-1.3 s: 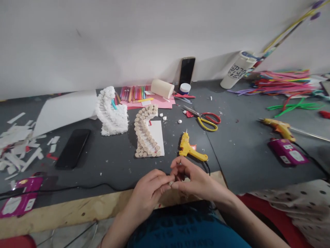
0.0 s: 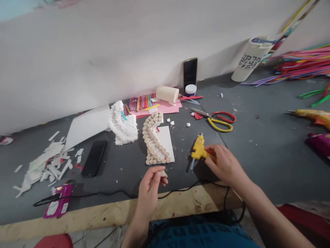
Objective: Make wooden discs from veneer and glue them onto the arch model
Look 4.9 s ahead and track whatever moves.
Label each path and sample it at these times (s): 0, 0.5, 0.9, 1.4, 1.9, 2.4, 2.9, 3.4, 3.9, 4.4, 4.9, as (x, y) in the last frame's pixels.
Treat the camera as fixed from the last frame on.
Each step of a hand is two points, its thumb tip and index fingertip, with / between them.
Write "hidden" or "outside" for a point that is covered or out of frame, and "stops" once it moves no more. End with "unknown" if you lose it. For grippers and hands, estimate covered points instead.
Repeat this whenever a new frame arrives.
yellow hot glue gun: (200, 149) (200, 154) (219, 149) (216, 181) (210, 189) (208, 186) (205, 195) (206, 198) (205, 200) stops
left hand: (160, 172)/(164, 170) (161, 170)/(161, 166) (161, 172)/(164, 170) (167, 179)/(166, 171) (160, 175)/(160, 173) (162, 171)/(163, 172) (164, 178)/(165, 173) (165, 179)/(165, 175) (166, 179)/(167, 176) (164, 179)/(165, 176) (167, 180)/(165, 179)
right hand: (210, 156)/(206, 150) (208, 164)/(204, 152) (213, 158)/(212, 156) (209, 193)/(206, 194) (203, 200)/(201, 202) (201, 195)/(199, 199) (199, 207)/(205, 210) (192, 205)/(206, 208) (191, 206)/(208, 211) (189, 203)/(206, 210) (188, 204)/(206, 212)

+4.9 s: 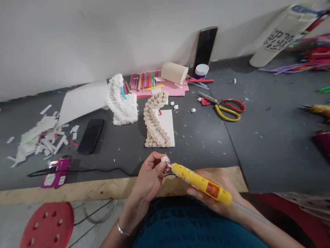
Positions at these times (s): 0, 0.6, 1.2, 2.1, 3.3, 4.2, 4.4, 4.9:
small beige rolled disc: (165, 160) (160, 152) (167, 146) (167, 144) hidden hidden hidden hidden
yellow hot glue gun: (202, 184) (210, 156) (209, 139) stops
left hand: (166, 162)/(163, 161) (162, 153)/(158, 150) (166, 148)/(168, 142) (172, 159)/(179, 145) (138, 134)/(141, 127) (144, 136)/(143, 128) stops
right hand: (187, 187)/(202, 195) (199, 164)/(215, 167) (209, 145)/(214, 137) (185, 156)/(180, 157) (175, 142)/(174, 142) stops

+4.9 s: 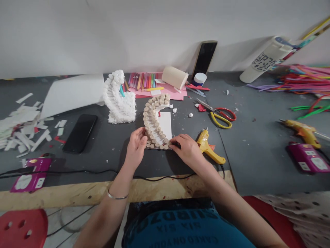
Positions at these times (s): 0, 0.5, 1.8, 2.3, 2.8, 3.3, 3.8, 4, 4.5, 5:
left hand: (146, 137)/(143, 129) (147, 137)/(143, 129) (146, 137)/(144, 129) (147, 136)/(143, 129) (148, 137)/(145, 129) (146, 136)/(144, 128) (147, 136)/(144, 128) (148, 136)/(144, 128) (124, 134)/(129, 134) (119, 139)/(128, 145)
right hand: (171, 145)/(171, 144) (172, 144)/(171, 145) (172, 143)/(169, 144) (173, 145)/(170, 142) (172, 143)/(171, 145) (174, 144)/(172, 144) (172, 143)/(171, 145) (172, 143)/(171, 145) (196, 135)/(196, 141) (188, 107)/(184, 107)

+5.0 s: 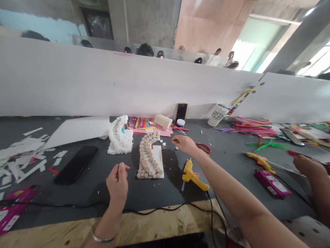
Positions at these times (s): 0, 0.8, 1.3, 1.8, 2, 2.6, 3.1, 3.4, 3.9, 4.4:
beige disc arch model on white base: (150, 156) (150, 156) (150, 156) (150, 156) (150, 156) (150, 156) (150, 156) (150, 156) (153, 153) (146, 141)
beige paper roll: (163, 121) (160, 123) (164, 123) (185, 149) (198, 150) (199, 153) (187, 139) (174, 127) (172, 134) (172, 134)
beige paper sheet: hidden hidden hidden hidden hidden (170, 143) (111, 146) (128, 177) (133, 168) (127, 155)
left hand: (122, 164)/(127, 170) (140, 175)/(139, 186) (142, 174)/(141, 184) (168, 141)/(169, 145) (180, 135)/(177, 144) (159, 131)/(158, 137) (96, 132)/(111, 138) (125, 160)/(133, 161) (125, 162)/(135, 160) (120, 150)/(127, 145)
right hand: (175, 141)/(173, 142) (163, 125)/(166, 120) (165, 128)/(172, 120) (191, 153)/(177, 157) (204, 142)/(181, 144) (196, 148)/(187, 147) (181, 138)/(187, 131) (169, 133)/(175, 121) (167, 162)/(166, 156) (159, 142)/(159, 140)

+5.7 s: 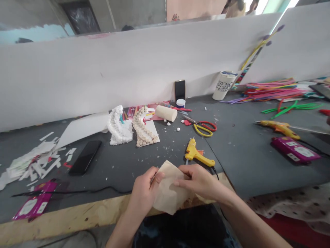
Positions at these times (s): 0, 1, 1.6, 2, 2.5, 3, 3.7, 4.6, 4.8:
beige paper sheet: (169, 187) (170, 178) (165, 158) (162, 147) (162, 148) (169, 160) (169, 159) (167, 159) (166, 157)
left hand: (163, 173)/(161, 181) (159, 175)/(160, 174) (153, 159)/(156, 157) (151, 144)/(152, 139) (156, 146)/(154, 140) (159, 149)/(161, 145) (172, 159)/(171, 161) (162, 150)/(160, 152) (161, 150)/(159, 152)
right hand: (174, 182)/(182, 185) (184, 171)/(180, 173) (176, 150)/(172, 141) (172, 142)/(170, 133) (170, 142)/(169, 135) (168, 152)/(173, 156) (167, 148)/(170, 153) (168, 148)/(167, 139) (167, 150)/(166, 147)

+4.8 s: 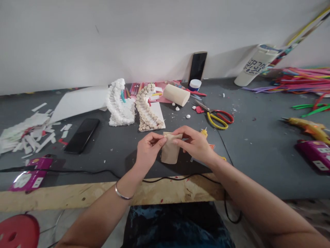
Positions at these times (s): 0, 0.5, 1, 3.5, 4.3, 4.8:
beige paper sheet: (171, 147) (170, 150) (163, 140) (149, 131) (151, 132) (151, 134)
scissors with red and yellow handles: (216, 117) (216, 117) (216, 117) (193, 187) (186, 179) (182, 179)
left hand: (166, 139)/(163, 140) (169, 140)/(165, 136) (161, 133)/(158, 132) (146, 126)/(150, 125) (150, 128)/(153, 125) (148, 131)/(153, 126)
right hand: (173, 140)/(172, 135) (175, 137)/(179, 130) (166, 148)/(172, 152) (215, 191)/(180, 199) (193, 172)/(167, 184) (188, 173)/(166, 186)

